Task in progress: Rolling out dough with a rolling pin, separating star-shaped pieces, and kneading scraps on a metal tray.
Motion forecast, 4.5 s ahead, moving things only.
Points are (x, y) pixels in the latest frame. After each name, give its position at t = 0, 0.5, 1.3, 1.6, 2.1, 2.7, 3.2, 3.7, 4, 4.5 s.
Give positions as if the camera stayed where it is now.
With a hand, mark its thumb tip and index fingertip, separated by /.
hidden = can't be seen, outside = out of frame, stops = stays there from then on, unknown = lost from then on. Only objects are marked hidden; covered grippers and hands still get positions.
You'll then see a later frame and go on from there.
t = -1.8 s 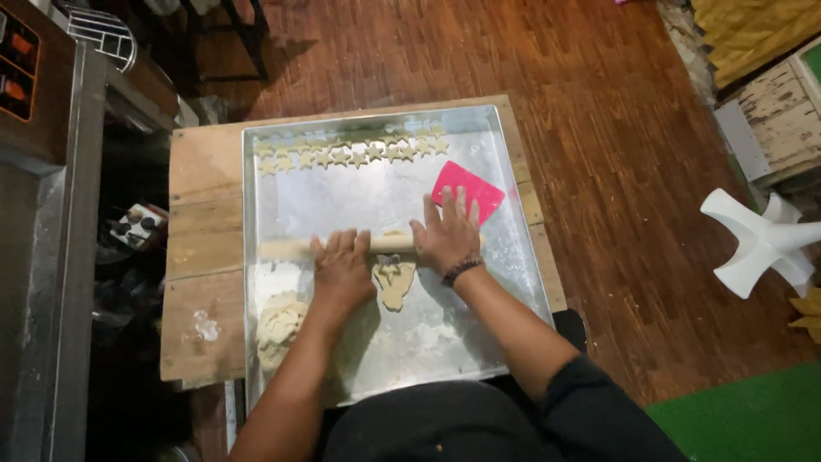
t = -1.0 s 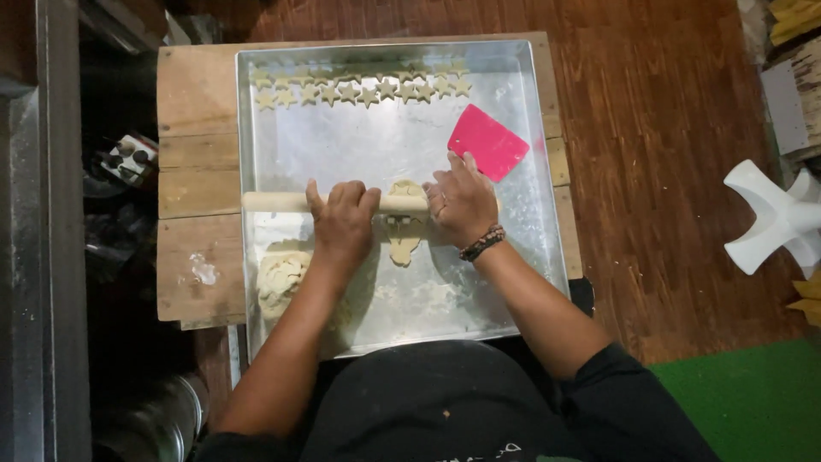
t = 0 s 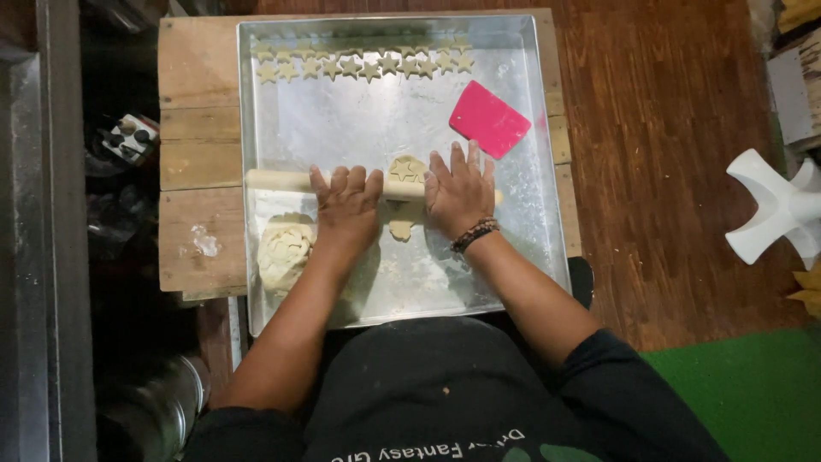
wooden rolling pin: (375, 187) (378, 192) (458, 113) (458, 113) (457, 117) (457, 120) (456, 123) (456, 125) (457, 125) (427, 133)
metal star cookie cutter: hidden hidden (401, 196) (396, 182) (398, 226) stops
left hand: (371, 203)/(377, 183) (358, 221)/(380, 177) (399, 204)/(397, 181) (392, 193)/(377, 170) (396, 238)/(392, 221) (401, 231)/(393, 219) (397, 246)/(384, 219) (400, 235)/(393, 218) (402, 237)/(394, 219) (355, 208)/(350, 182)
right hand: (429, 175)/(434, 156) (422, 211)/(436, 190) (476, 181)/(488, 185) (482, 180)/(490, 187) (477, 181)/(487, 186) (475, 180)/(487, 186) (473, 180)/(486, 185) (474, 183)/(484, 187) (473, 183)/(484, 187) (458, 200)/(469, 205)

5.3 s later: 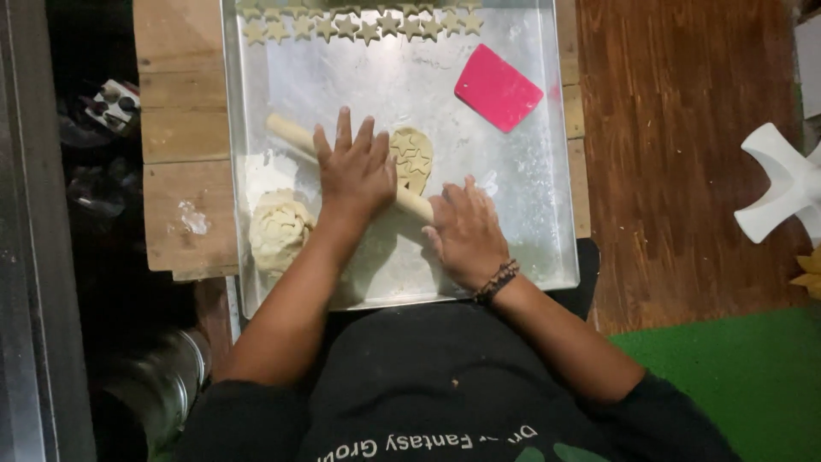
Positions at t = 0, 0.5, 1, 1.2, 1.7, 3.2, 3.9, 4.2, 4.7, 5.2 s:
wooden rolling pin: (378, 184) (378, 172) (381, 171) (374, 182) (375, 186) (377, 184) (467, 115) (476, 133) (467, 136) (467, 136)
left hand: (390, 154)/(384, 136) (399, 145)/(391, 115) (402, 140)/(395, 106) (393, 168)/(385, 136) (392, 168)/(386, 136) (394, 162)/(385, 128) (225, 151)/(218, 130) (201, 165)/(160, 142) (202, 166)/(161, 148) (197, 167)/(167, 146)
right hand: (425, 227)/(434, 198) (434, 202)/(447, 162) (434, 188)/(453, 146) (427, 214)/(444, 168) (433, 211)/(448, 164) (427, 201)/(443, 164) (480, 177)/(505, 176) (489, 181)/(512, 164) (403, 192)/(402, 178) (405, 196)/(403, 175)

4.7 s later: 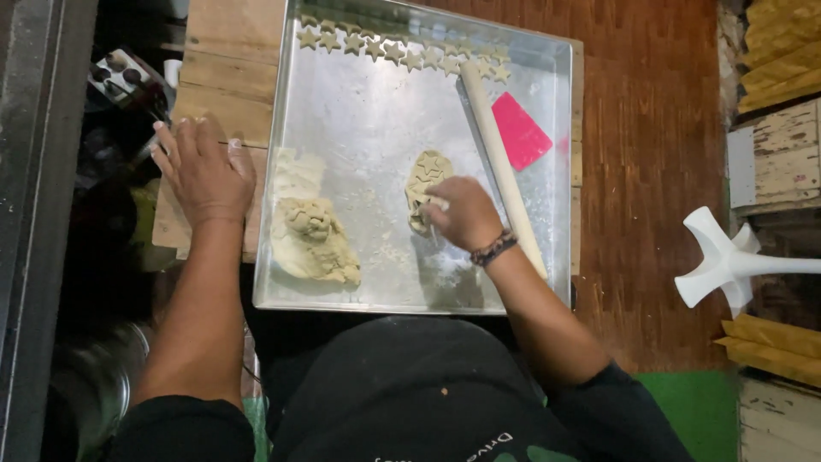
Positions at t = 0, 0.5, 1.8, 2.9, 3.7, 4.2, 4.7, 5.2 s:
metal star cookie cutter: (425, 209) (431, 202) (469, 213) stops
flattened dough piece with star imprints: (426, 187) (426, 187) (426, 187) (424, 193) (423, 193) (418, 194) (418, 195) (417, 205)
right hand: (425, 207)/(426, 193) (429, 210)/(428, 190) (464, 175)/(459, 164) (462, 176)/(446, 169) (466, 177)/(447, 172) (431, 178)/(435, 180) (433, 174)/(432, 172) (433, 188)/(431, 185)

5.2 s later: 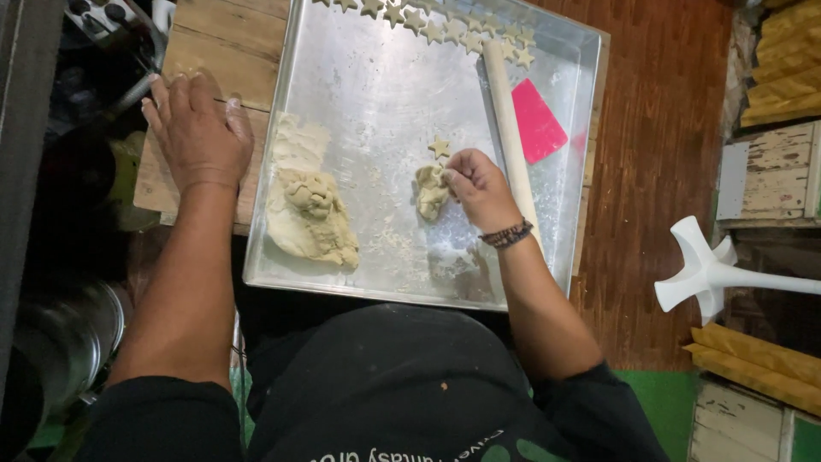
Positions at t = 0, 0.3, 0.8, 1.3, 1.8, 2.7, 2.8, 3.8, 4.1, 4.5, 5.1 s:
curved dough scrap strip: hidden hidden hidden hidden hidden (442, 212) (443, 213) (438, 236) stops
left hand: (231, 106)/(205, 75) (231, 106)/(205, 76) (233, 105)/(204, 76) (235, 107)/(222, 74) (414, 179)/(421, 171) (418, 175)/(418, 174) (413, 177)/(412, 175) (423, 183)/(436, 173) (413, 182)/(422, 177) (400, 170)/(413, 163) (415, 154)/(409, 149)
right hand: (448, 173)/(447, 171) (464, 194)/(451, 186) (441, 173)/(457, 177) (437, 191)/(437, 181) (449, 183)/(448, 167) (450, 186)/(433, 185) (451, 184)/(431, 184) (447, 240)/(433, 232) (484, 210)/(488, 188) (477, 199)/(485, 195) (483, 195)/(490, 186)

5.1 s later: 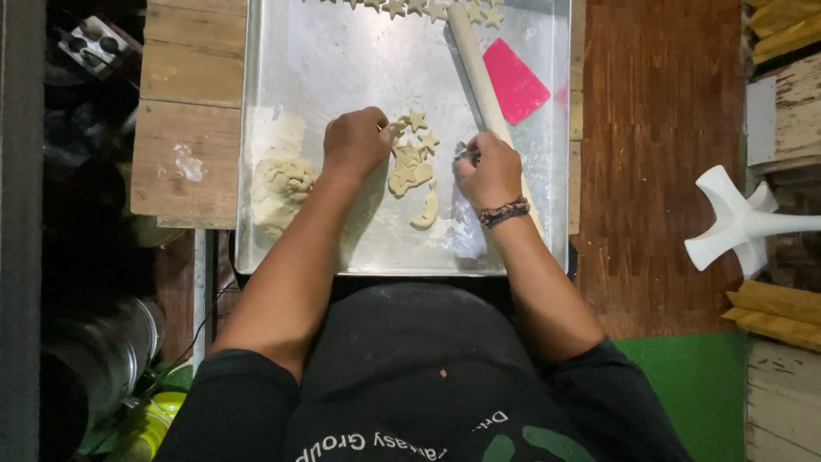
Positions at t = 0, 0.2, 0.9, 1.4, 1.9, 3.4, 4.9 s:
metal star cookie cutter: (466, 154) (434, 153) (409, 148) (411, 153) (407, 152) (411, 151) (400, 154)
left hand: (390, 130)/(385, 127) (389, 130)/(386, 126) (390, 131)/(386, 126) (389, 133)/(387, 124) (402, 163)/(401, 147) (403, 157)/(401, 139) (374, 154)/(385, 147)
right hand: (464, 161)/(470, 152) (432, 158)/(435, 150) (418, 159)/(418, 147) (447, 158)/(455, 142) (431, 151)/(434, 133) (432, 166)/(425, 159) (437, 177)/(414, 156)

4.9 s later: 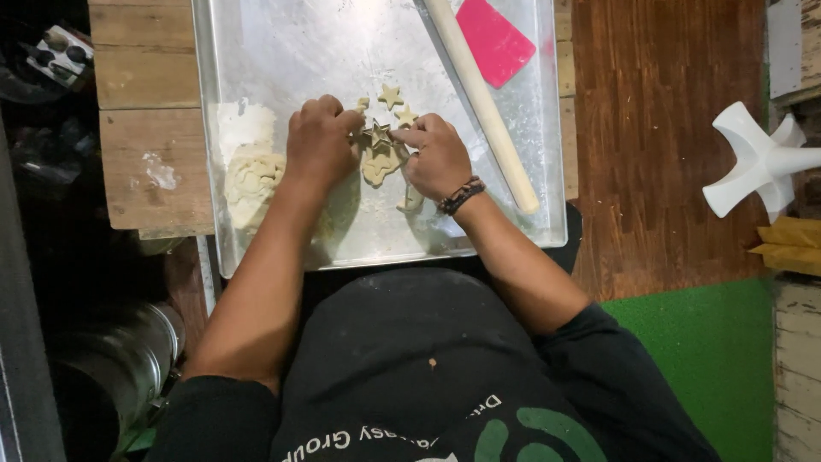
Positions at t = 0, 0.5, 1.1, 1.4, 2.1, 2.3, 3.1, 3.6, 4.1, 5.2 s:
left hand: (349, 139)/(360, 130) (372, 150)/(368, 134) (373, 148)/(366, 140) (371, 146)/(366, 138) (365, 142)/(369, 131) (369, 138)/(375, 126) (376, 128)/(376, 139) (359, 137)/(363, 123) (352, 141)/(356, 106) (363, 155)/(357, 160)
right hand: (418, 156)/(391, 136) (417, 155)/(394, 136) (416, 155)/(394, 135) (418, 154)/(396, 132) (398, 137)/(386, 123) (396, 138)/(386, 126) (387, 137)/(384, 130) (391, 137)/(384, 126) (381, 146)/(373, 130) (385, 145)/(381, 134)

